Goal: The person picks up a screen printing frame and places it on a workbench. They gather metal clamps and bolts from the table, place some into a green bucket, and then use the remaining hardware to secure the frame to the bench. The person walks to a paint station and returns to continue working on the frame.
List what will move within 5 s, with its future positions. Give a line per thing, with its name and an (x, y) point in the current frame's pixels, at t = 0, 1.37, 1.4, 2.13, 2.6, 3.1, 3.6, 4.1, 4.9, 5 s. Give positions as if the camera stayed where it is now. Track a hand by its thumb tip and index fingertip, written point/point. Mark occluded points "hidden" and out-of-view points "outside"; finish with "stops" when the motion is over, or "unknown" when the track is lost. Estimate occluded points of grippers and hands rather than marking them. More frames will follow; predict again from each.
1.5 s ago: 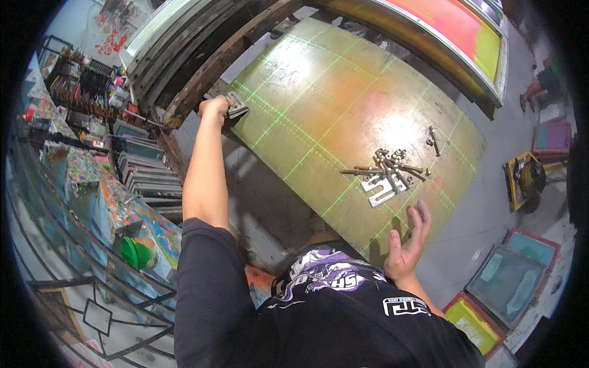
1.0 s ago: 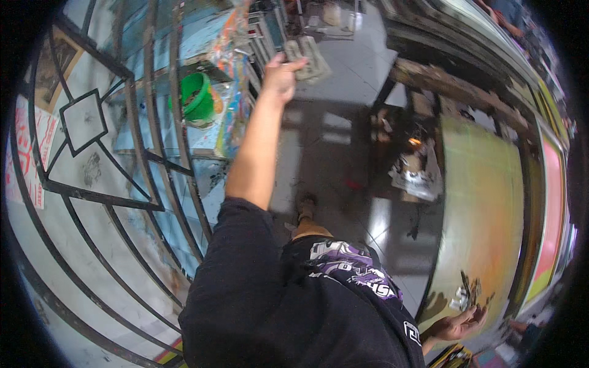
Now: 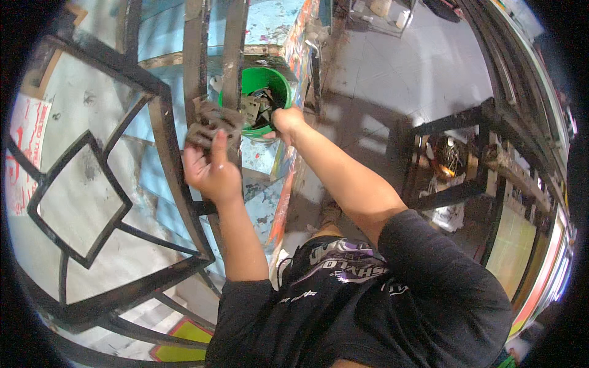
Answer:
green plastic bucket: (259, 101) (494, 315) (495, 313) (499, 307) stops
slotted metal clamp plates: (216, 124) (510, 306) (510, 305) (502, 301) stops
left hand: (218, 132)/(201, 126) (515, 310)/(521, 304) (514, 310)/(520, 302) (463, 354)/(466, 352) (464, 323)/(469, 323) (462, 328)/(469, 322) (469, 324)/(470, 321) (444, 342)/(459, 332) (460, 342)/(461, 338) (463, 338)/(461, 335)
right hand: (273, 114)/(272, 105) (487, 334)/(486, 323) (487, 336)/(485, 324) (456, 344)/(461, 343) (462, 337)/(467, 337) (451, 338)/(457, 339) (448, 340)/(451, 341) (447, 347)/(455, 345) (462, 345)/(464, 341) (461, 344)/(465, 341)

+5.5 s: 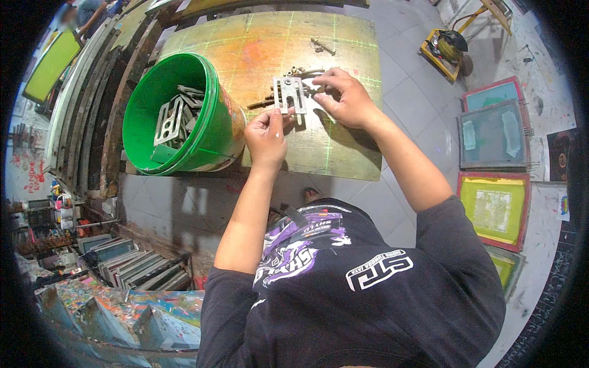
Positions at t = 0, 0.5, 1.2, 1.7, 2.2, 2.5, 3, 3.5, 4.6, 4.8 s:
green plastic bucket: (182, 114) (182, 114) (182, 114) (160, 159) (136, 291) (148, 321) (152, 333) (157, 330) stops
slotted metal clamp plates: (290, 96) (290, 89) (164, 122) (155, 188) (145, 302) (157, 325) (160, 335) hidden hidden hidden
left hand: (275, 108)/(287, 108) (286, 116)/(288, 105) (136, 144)/(128, 138) (172, 197)/(174, 186) (158, 300)/(154, 298) (165, 323)/(160, 318) (165, 337)/(166, 332) (162, 332)/(166, 326) (166, 230)/(171, 226) (182, 199)/(186, 197)
right hand: (318, 94)/(316, 83) (307, 98)/(297, 84) (233, 74)/(245, 77) (196, 152)/(186, 143) (137, 278)/(131, 272) (146, 308)/(143, 306) (149, 325)/(149, 320) (167, 266)/(170, 258) (186, 200)/(192, 201) (265, 146)/(263, 138)

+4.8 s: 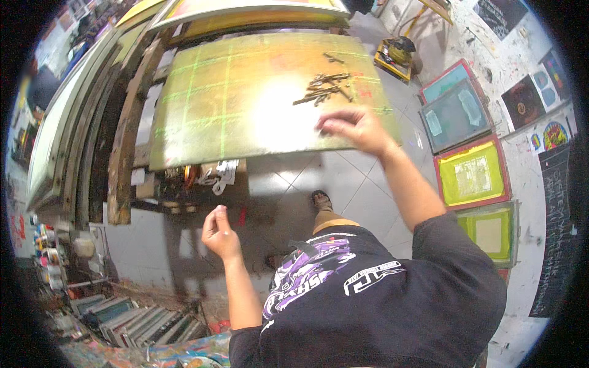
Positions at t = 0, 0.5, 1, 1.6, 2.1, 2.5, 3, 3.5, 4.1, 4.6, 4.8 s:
bunch of metal bolts: (326, 89) (326, 89) (319, 87) (315, 88) (321, 90) (321, 90) (315, 79) (299, 108) (323, 92) (319, 86) (315, 98)
left hand: (220, 208)/(222, 207) (300, 112)/(292, 103) (298, 113)/(288, 98) (301, 116)/(287, 105) (300, 116)/(287, 105) (301, 109)/(290, 101) (306, 81)/(311, 74) (279, 96)/(289, 96) (301, 83)/(308, 83) (290, 81)/(308, 75) (282, 86)/(296, 84)
right hand: (326, 124)/(319, 121) (326, 70)/(324, 66) (321, 93)/(312, 70) (324, 96)/(308, 78) (331, 89)/(325, 86) (324, 77)/(319, 76) (320, 78)/(313, 71) (332, 92)/(328, 87) (340, 85)/(335, 85) (316, 78)/(314, 71) (330, 72)/(327, 66)

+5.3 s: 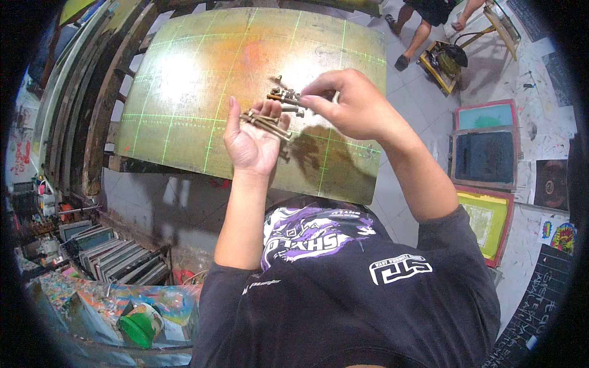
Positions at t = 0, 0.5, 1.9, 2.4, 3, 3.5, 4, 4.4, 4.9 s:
bunch of metal bolts: (266, 126) (233, 137) (269, 102) stops
white screen printing frame: hidden hidden hidden hidden hidden (24, 134) (35, 127) (33, 125) hidden
left hand: (236, 100)/(253, 99) (200, 118)/(222, 117) (225, 110)/(216, 104) (187, 123)/(186, 115) (67, 212)/(70, 206) (31, 206)/(37, 201) (32, 166)/(37, 163) (31, 168)/(34, 167) (23, 201)/(24, 197)
right hand: (309, 103)/(311, 96) (296, 112)/(299, 108) (331, 66)/(342, 45) (302, 88)/(300, 74) (93, 71)/(97, 70) (60, 38)/(70, 30) (76, 31)/(93, 14) (64, 35)/(82, 18) unknown

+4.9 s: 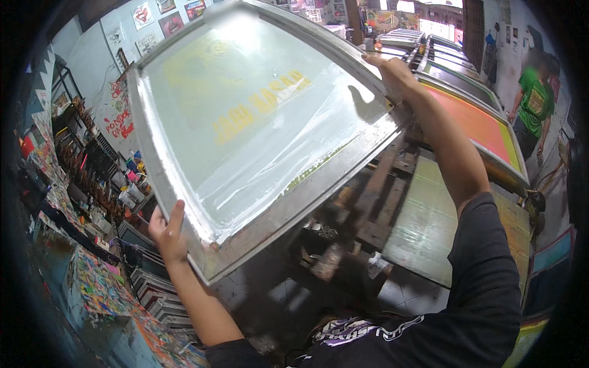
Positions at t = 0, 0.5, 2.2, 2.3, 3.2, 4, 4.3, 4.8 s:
white screen printing frame: (262, 124) (454, 204) (407, 326) (405, 325) (392, 309) (400, 317) (395, 308) (407, 313)
left hand: (179, 204)/(177, 199) outside/(313, 361) outside outside outside/(333, 367) outside outside outside
right hand: (364, 58)/(374, 69) (513, 124)/(497, 122) (471, 230)/(475, 236) (470, 229)/(475, 237) (462, 234)/(466, 234) (462, 235)/(467, 238) (460, 238)/(465, 235) (473, 243)/(469, 222)

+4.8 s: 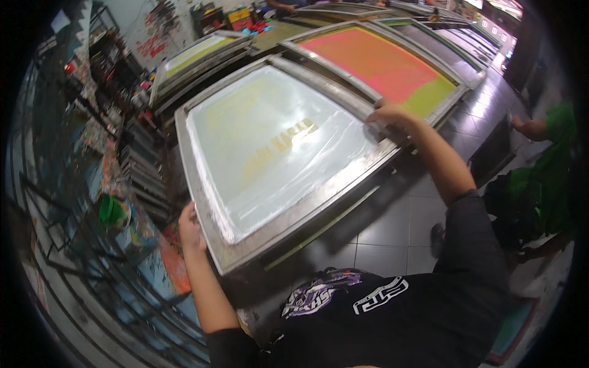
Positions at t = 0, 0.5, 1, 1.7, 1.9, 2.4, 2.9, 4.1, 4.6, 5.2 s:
bunch of metal bolts: hidden hidden (290, 192) (274, 180) (277, 182) (289, 198) (289, 202) (357, 250) (373, 297) (311, 302)
white screen printing frame: (273, 150) (270, 135) (263, 92) (264, 91) (263, 94) (230, 115) (203, 122) (287, 161) (288, 167) (278, 170)
left hand: (190, 202)/(204, 200) (192, 295)/(152, 274) (200, 183)/(173, 180) (201, 168)/(178, 164) (202, 171)/(178, 167) (203, 171)/(177, 169) (202, 171)/(178, 168) (265, 251)/(266, 246) (290, 252)/(288, 249) (257, 283)/(234, 279)
right hand: (367, 122)/(373, 113) (375, 94)/(381, 87) (367, 45)/(376, 43) (275, 175)/(274, 150) (258, 181)/(251, 165) (290, 208)/(274, 190) (292, 197)/(284, 191) (351, 233)/(346, 235) (371, 281)/(366, 283) (306, 299)/(305, 301)

